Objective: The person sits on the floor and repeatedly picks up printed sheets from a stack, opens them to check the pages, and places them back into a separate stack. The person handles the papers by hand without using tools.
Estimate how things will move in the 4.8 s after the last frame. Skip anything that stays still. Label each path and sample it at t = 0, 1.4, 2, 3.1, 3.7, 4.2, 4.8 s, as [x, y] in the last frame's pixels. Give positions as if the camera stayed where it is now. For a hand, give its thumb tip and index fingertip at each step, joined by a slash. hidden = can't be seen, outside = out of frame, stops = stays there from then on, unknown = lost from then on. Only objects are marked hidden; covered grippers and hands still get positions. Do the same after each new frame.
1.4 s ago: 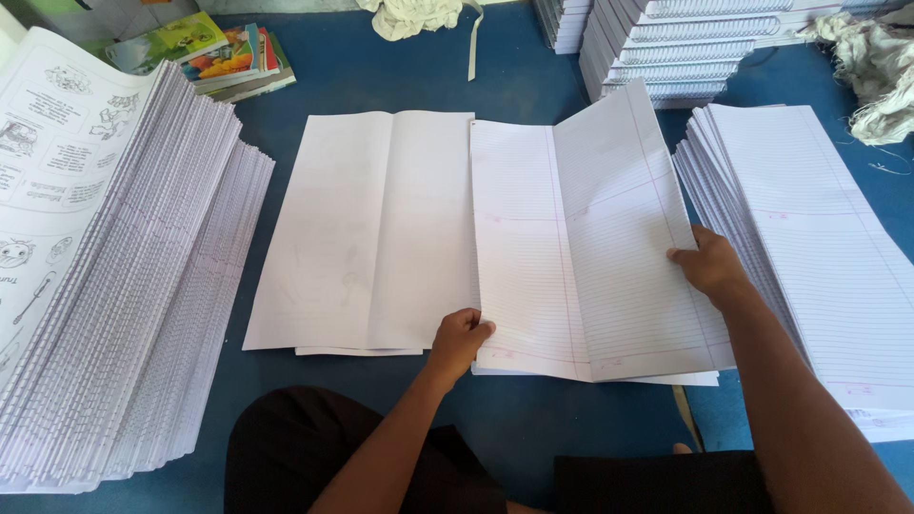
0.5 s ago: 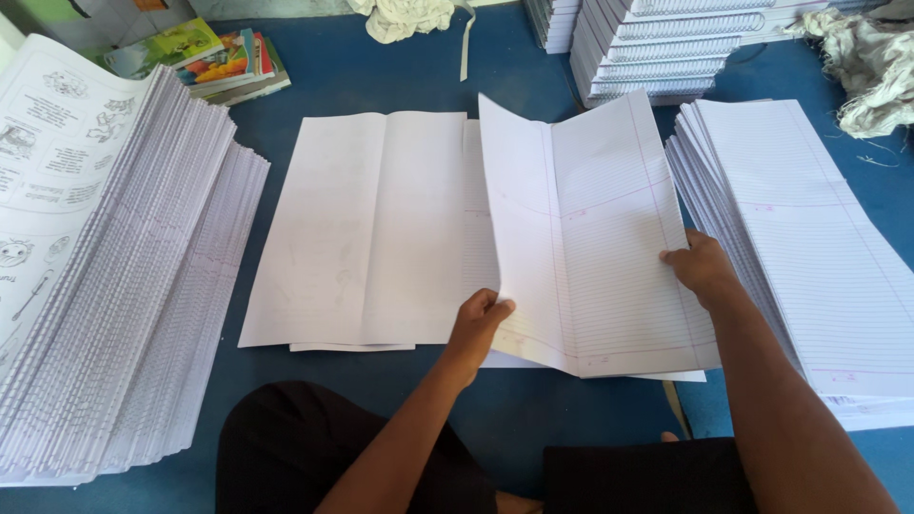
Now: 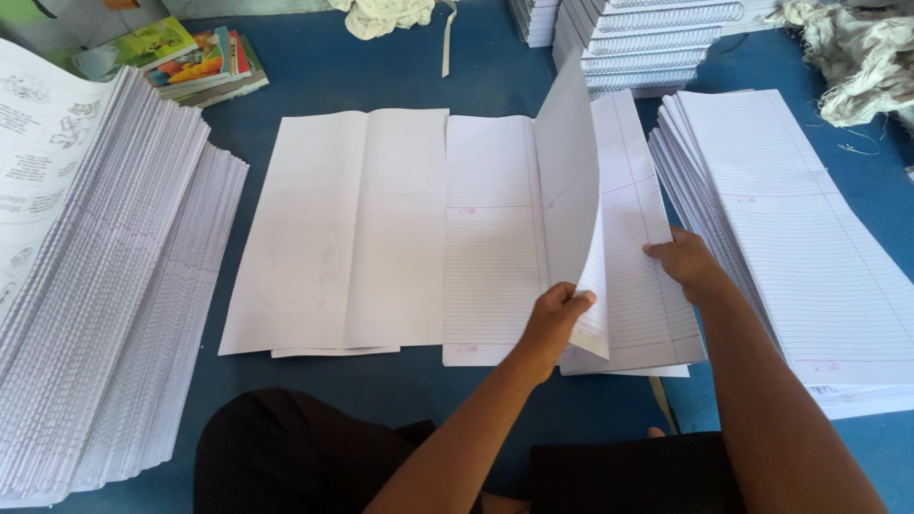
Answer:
large ruled sheet with pink margins: [574, 221] [597, 236] [593, 238] [593, 231] [584, 240] stops
left hand: [593, 296]/[592, 306] [542, 300]/[549, 306] [547, 299]/[553, 306] [430, 290]/[431, 296] [266, 303]/[243, 301] [234, 321]/[230, 316] [237, 311]/[226, 319]
right hand: [645, 245]/[649, 239] [637, 246]/[649, 253] [630, 254]/[647, 261] [626, 254]/[637, 250] [617, 266]/[631, 263] stops

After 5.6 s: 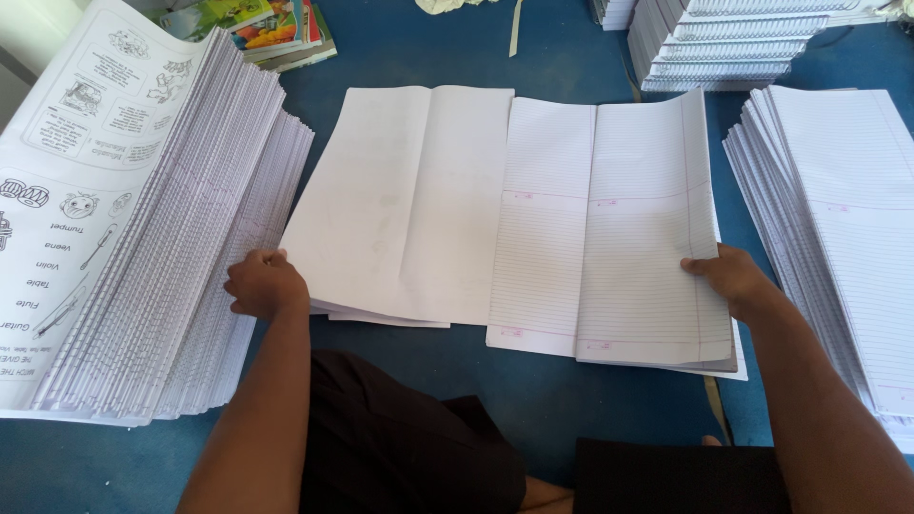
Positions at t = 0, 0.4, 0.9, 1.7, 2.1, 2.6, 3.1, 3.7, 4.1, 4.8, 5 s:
large ruled sheet with pink margins: [651, 231] [652, 225] [580, 198] [500, 216] hidden hidden hidden hidden hidden hidden hidden
sheet printed with musical instruments: [413, 206] [407, 202] [407, 205] [438, 173] [457, 196] [450, 191] [445, 171] [462, 141] [504, 184] [512, 230] [517, 238]
left hand: [277, 253]/[278, 260] [282, 219]/[283, 227] [359, 213]/[347, 236] [410, 225]/[428, 261] [404, 247]/[405, 270] [400, 248]/[406, 244] [374, 210]/[397, 214] [410, 181]/[421, 184] [457, 214]/[466, 216] [473, 261]/[482, 267] [478, 267]/[481, 272]
right hand: [684, 261]/[701, 261] [685, 252]/[699, 247] [610, 228]/[617, 227] [497, 234]/[501, 234] [498, 236]/[497, 233] [490, 215]/[485, 215] [488, 201]/[486, 199] [509, 184]/[499, 182] [535, 235]/[540, 206] [580, 224]/[570, 248] [559, 233]/[560, 255]

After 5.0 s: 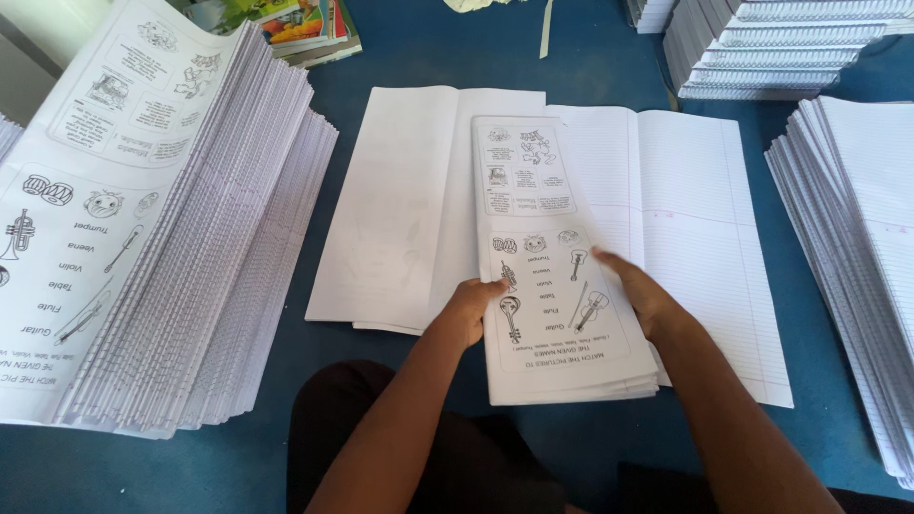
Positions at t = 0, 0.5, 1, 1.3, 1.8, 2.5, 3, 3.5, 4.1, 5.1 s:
sheet printed with musical instruments: [550, 254] [546, 244] [585, 147] [612, 139] [634, 151] [631, 157] [629, 159] [632, 156] [626, 150] [446, 122]
left hand: [506, 282]/[508, 286] [478, 255]/[487, 252] [513, 168]/[523, 167] [532, 167]/[542, 160] [544, 187]/[552, 181] [529, 209]/[536, 211] [536, 219]/[543, 219] [527, 218]/[518, 202] [534, 230]/[541, 223] [390, 152]/[395, 147]
right hand: [597, 252]/[593, 273] [586, 274]/[591, 261] [623, 237]/[621, 214] [649, 224]/[651, 197] [654, 222]/[663, 189] [646, 218]/[655, 191] [643, 226]/[642, 203] [641, 218]/[641, 193] [636, 248]/[631, 237] [488, 237]/[487, 212]

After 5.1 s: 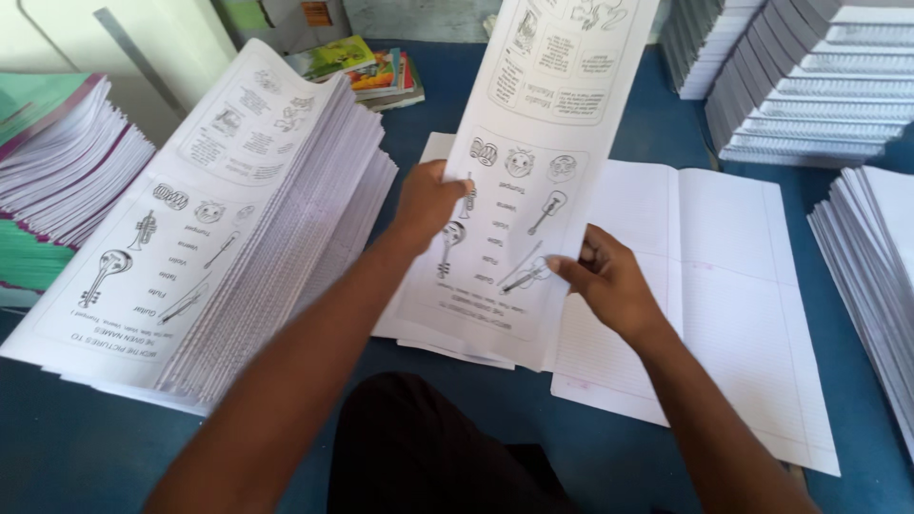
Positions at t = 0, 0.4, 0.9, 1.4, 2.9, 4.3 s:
sheet printed with musical instruments: [521, 164] [367, 152] [159, 180] [127, 208] [111, 208] [287, 189]
left hand: [470, 185]/[473, 182] [345, 144]/[341, 136] [149, 168]/[146, 157] [132, 202]/[125, 191] [271, 170]/[261, 134] [583, 343]/[579, 349]
right hand: [551, 260]/[550, 240] [424, 231]/[426, 211] [223, 240]/[237, 221] [183, 261]/[207, 241] [345, 249]/[384, 210] [650, 371]/[666, 355]

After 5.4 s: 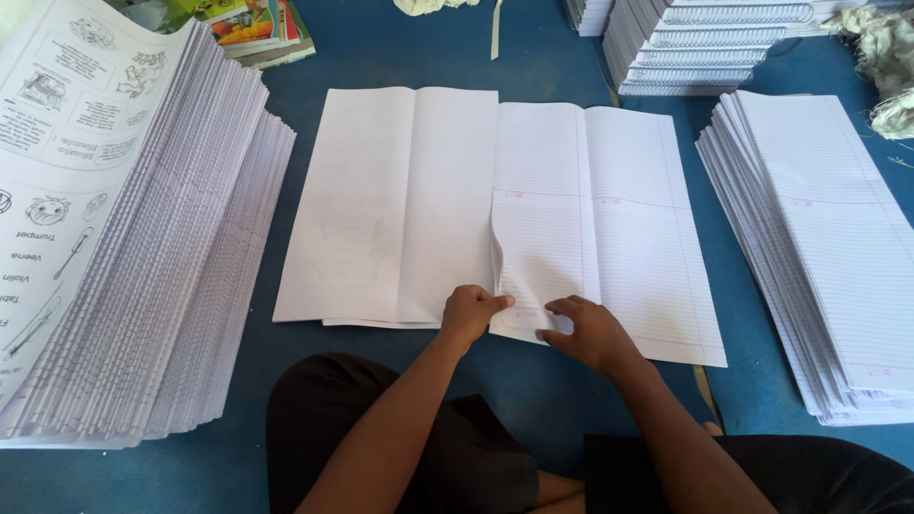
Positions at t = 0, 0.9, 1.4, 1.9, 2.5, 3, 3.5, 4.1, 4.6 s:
large ruled sheet with pink margins: [594, 226] [596, 222] [605, 223] [607, 221] [604, 221] [606, 220] [598, 223] [549, 223] [548, 222]
folded bundle of ruled pages: [833, 226] [833, 226] [833, 226] [841, 223] [827, 224] [829, 215] [751, 194] [671, 205] [660, 213]
left hand: [512, 300]/[492, 315] [494, 290]/[498, 306] [500, 289]/[492, 314] [500, 290]/[498, 311] [498, 289]/[494, 312] [498, 289]/[499, 307] [495, 289]/[497, 307] stops
right hand: [540, 337]/[551, 310] [580, 314]/[569, 294] [746, 271]/[774, 247] [797, 281]/[809, 281] [752, 280]/[815, 257] [790, 247]/[810, 221] [789, 204]/[803, 164] [698, 218]/[705, 197] [685, 224]/[688, 208]

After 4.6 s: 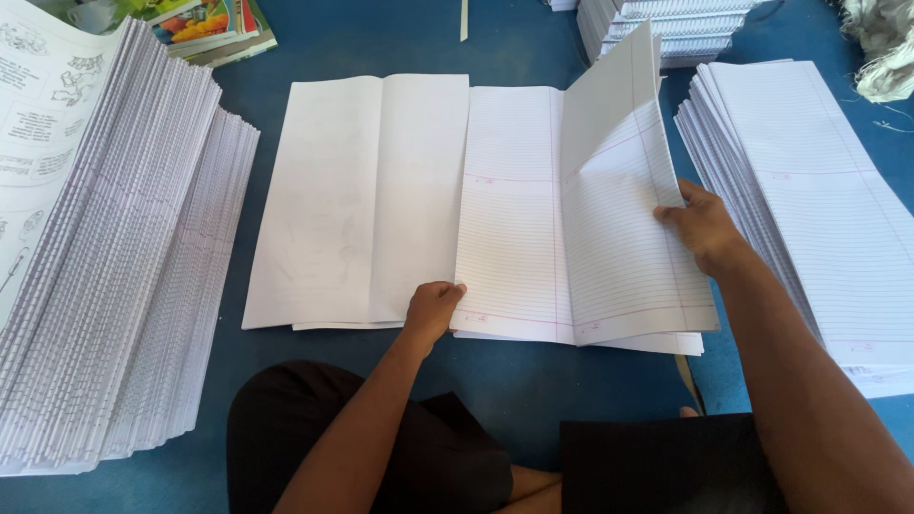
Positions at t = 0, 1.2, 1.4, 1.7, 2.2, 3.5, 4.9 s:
large ruled sheet with pink margins: [517, 214] [522, 204] [543, 198] [588, 185] [621, 206] stops
folded bundle of ruled pages: [631, 200] [626, 209] [628, 210] [652, 216] hidden hidden hidden
left hand: [464, 285]/[467, 306] [497, 262]/[504, 273] [542, 255]/[549, 265] [603, 253]/[597, 274] [652, 271]/[628, 293] [566, 271]/[559, 266] [565, 270]/[562, 276]
right hand: [659, 211]/[662, 193] [664, 228]/[677, 214] [663, 230]/[679, 215] [665, 229]/[677, 214] [696, 185]/[673, 206] [670, 232]/[680, 212] [651, 236]/[665, 252]

